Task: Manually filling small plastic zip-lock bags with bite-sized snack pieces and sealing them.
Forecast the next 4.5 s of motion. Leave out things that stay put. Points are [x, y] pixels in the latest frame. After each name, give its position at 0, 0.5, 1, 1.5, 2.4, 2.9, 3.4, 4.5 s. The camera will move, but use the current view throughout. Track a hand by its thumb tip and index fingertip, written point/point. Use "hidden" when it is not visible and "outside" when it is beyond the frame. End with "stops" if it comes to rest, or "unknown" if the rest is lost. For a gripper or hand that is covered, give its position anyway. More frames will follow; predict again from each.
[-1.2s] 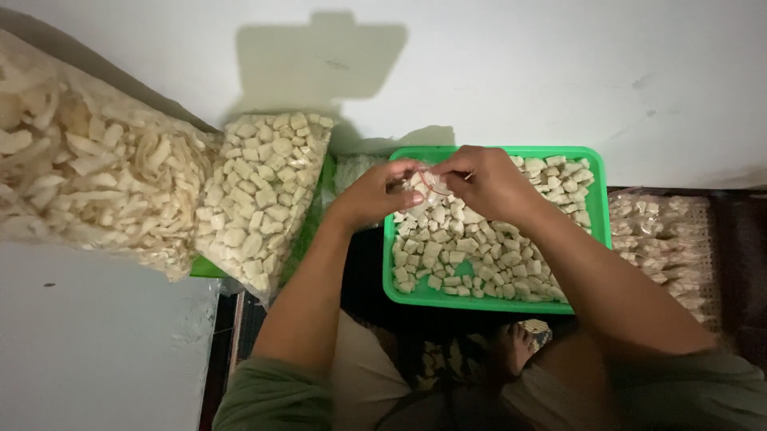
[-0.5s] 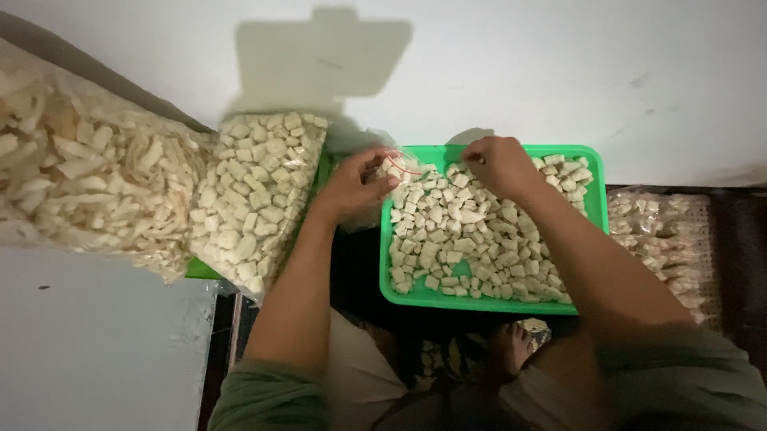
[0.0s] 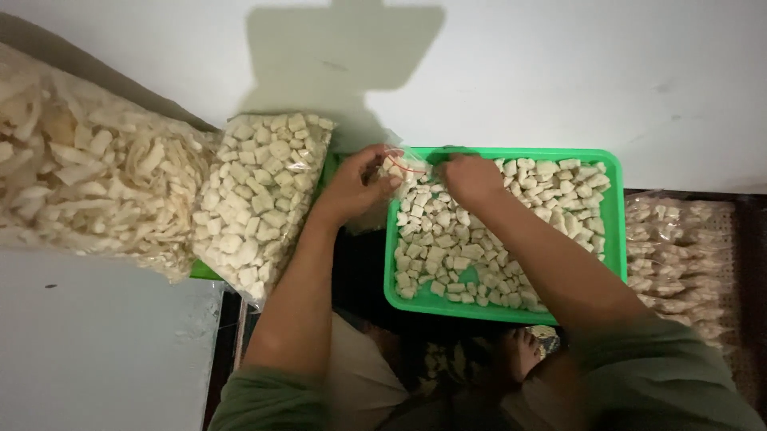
small clear zip-lock bag with red seal line: [404, 169] [404, 169] [407, 170] [429, 189] [433, 203] stops
left hand: [401, 180]/[398, 155] [398, 177]/[398, 157] [403, 183]/[402, 158] [431, 205]/[431, 170] [440, 218]/[447, 189] [432, 206]/[436, 178] [433, 203]/[436, 175] [445, 205]/[449, 174]
right hand: [450, 179]/[447, 183] [455, 179]/[454, 185] [453, 172]/[453, 169] [459, 178]/[460, 170] [457, 211]/[446, 208] [462, 200]/[447, 191] [450, 207]/[443, 198] [457, 193]/[449, 187]

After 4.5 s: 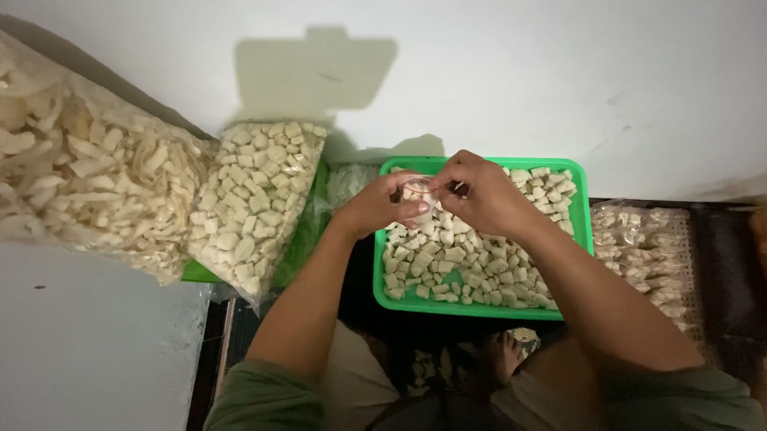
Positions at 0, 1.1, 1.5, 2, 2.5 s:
small clear zip-lock bag with red seal line: [418, 201] [410, 215] [422, 240] [448, 219] [450, 214]
left hand: [430, 207]/[434, 180] [416, 201]/[436, 193] [428, 231]/[449, 213] [448, 212]/[446, 192] [443, 190]/[443, 183]
right hand: [442, 195]/[434, 190] [459, 180]/[422, 163] [442, 222]/[428, 224] [454, 200]/[458, 203] [472, 199]/[469, 194]

